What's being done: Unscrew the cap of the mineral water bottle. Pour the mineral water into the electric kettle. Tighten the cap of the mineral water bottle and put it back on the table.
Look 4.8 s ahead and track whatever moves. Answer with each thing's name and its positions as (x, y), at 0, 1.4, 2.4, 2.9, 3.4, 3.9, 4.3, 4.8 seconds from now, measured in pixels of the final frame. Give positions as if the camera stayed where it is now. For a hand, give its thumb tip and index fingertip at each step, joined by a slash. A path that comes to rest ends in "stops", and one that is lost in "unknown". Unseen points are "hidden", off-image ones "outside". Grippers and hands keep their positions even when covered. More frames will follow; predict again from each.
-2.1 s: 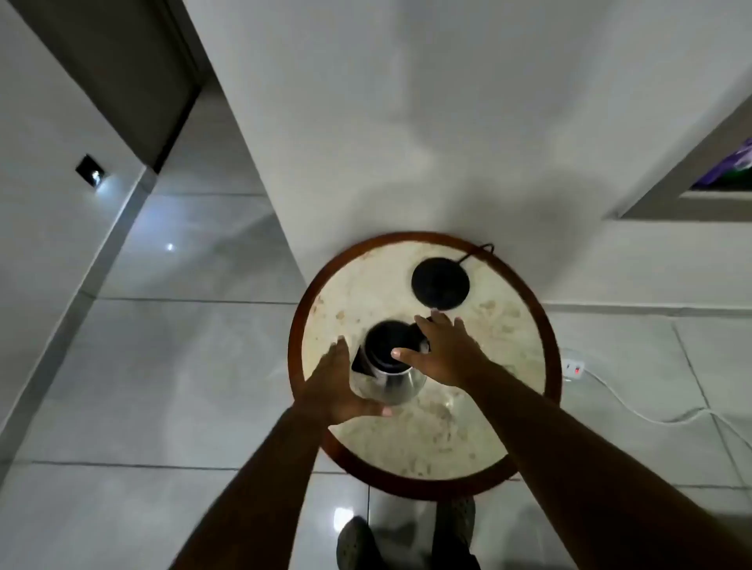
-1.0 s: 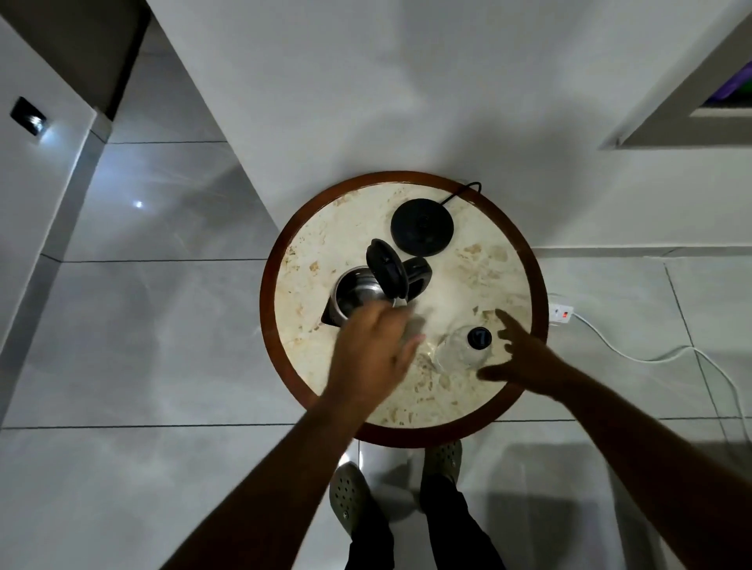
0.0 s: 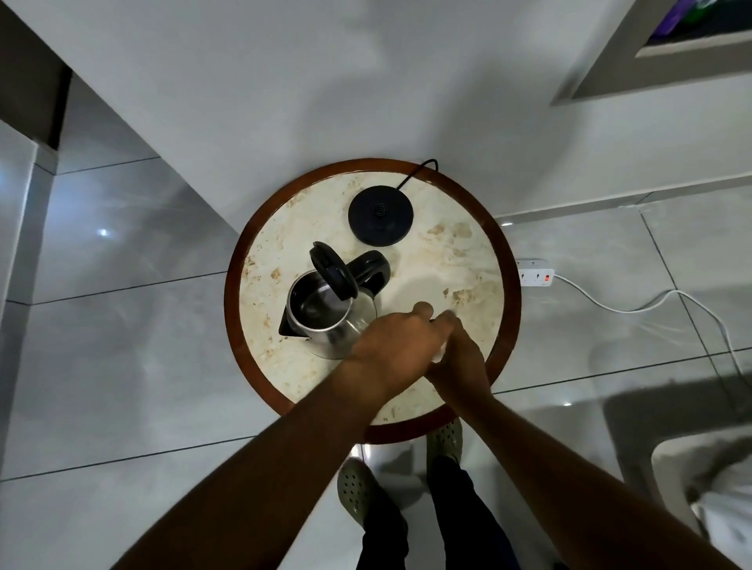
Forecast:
clear plastic water bottle: (438, 349) (351, 362) (353, 355) (357, 355) (361, 405) (423, 342) (438, 321) (442, 325)
dark blue bottle cap: hidden (279, 349) (281, 350) (283, 358) (285, 347) (401, 321) (442, 313) (440, 305)
left hand: (425, 340)/(443, 308) (291, 329)/(288, 358) (295, 331)/(292, 362) (299, 337)/(295, 367) (303, 329)/(304, 350) (420, 317)/(394, 321) (456, 319)/(441, 293) (423, 313)/(460, 289)
right hand: (407, 353)/(427, 323) (312, 324)/(304, 343) (314, 323)/(302, 351) (316, 322)/(297, 341) (331, 394)/(335, 370) (410, 366)/(424, 319) (417, 333)/(437, 303) (420, 337)/(441, 302)

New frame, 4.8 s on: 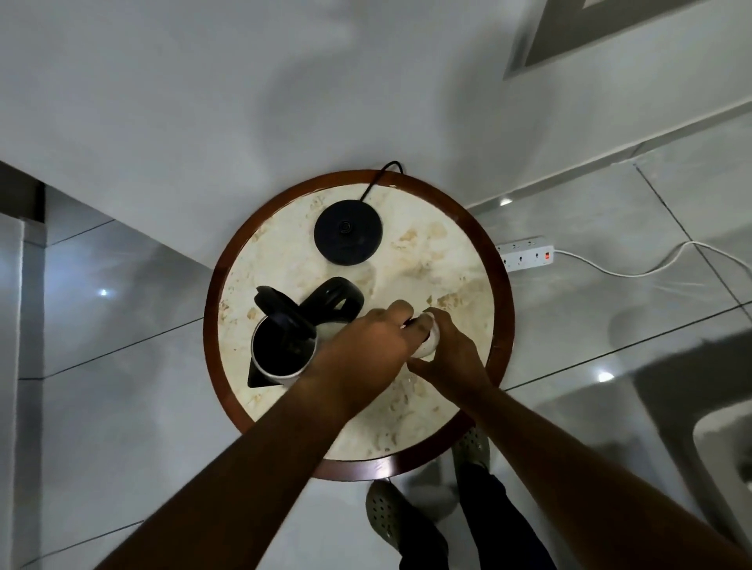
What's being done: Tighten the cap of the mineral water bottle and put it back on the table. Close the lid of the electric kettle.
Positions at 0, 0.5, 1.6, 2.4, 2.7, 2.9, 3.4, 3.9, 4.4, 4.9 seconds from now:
steel electric kettle with black lid: (294, 342) (294, 342) (305, 349) (309, 333) (317, 248) (324, 213) (333, 207) stops
left hand: (391, 339)/(427, 304) (359, 415)/(325, 383) (306, 380)/(272, 353) (303, 355)/(267, 315) (305, 264)/(283, 228) (315, 221)/(299, 187) (325, 207)/(309, 180) (320, 187)/(287, 158) stops
right hand: (400, 359)/(417, 317) (435, 399)/(448, 324) (263, 346)/(302, 290) (337, 306)/(333, 292) (356, 233)/(357, 221) (365, 194)/(364, 181) (369, 189)/(368, 174) (382, 178)/(380, 135) (354, 181)/(370, 134) (346, 177)/(372, 133)

